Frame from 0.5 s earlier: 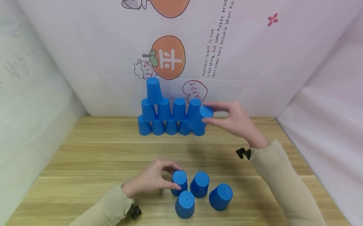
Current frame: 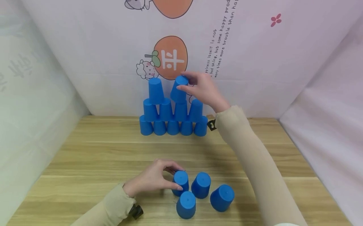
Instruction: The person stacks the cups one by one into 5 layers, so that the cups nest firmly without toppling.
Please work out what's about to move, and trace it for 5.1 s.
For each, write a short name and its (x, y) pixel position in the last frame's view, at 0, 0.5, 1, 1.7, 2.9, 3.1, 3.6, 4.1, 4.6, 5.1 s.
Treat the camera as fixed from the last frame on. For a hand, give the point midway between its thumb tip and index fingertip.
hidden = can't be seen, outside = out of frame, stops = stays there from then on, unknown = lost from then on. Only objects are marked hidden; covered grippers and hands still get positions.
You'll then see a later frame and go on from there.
blue plastic cup: (201, 185) (201, 185) (201, 185) (201, 185) (204, 154) (205, 131) (195, 93) (189, 91) stops
right hand: (183, 80) (175, 82) (177, 81) (203, 133) (211, 150) (213, 127) (201, 86) (194, 84) (199, 86) (216, 130)

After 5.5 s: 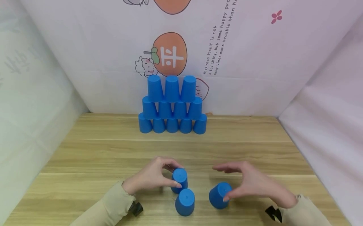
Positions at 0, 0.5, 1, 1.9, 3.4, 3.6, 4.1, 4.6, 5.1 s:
blue plastic cup: (220, 195) (221, 196) (215, 161) (185, 65) (182, 67) stops
blue plastic cup: (179, 180) (179, 180) (179, 180) (179, 180) (160, 110) (151, 82) (156, 60) (161, 66) (161, 66)
blue plastic cup: (185, 202) (185, 202) (185, 202) (185, 202) (185, 202) (185, 202) (185, 202) (185, 203) (189, 134)
left hand: (186, 176) (186, 176) (186, 177) (186, 177) (165, 108) (155, 79) (159, 57) (163, 64) (163, 69)
right hand: (222, 180) (222, 196) (217, 161) (189, 63) (199, 65) (200, 85) (191, 181) (187, 204) (190, 134)

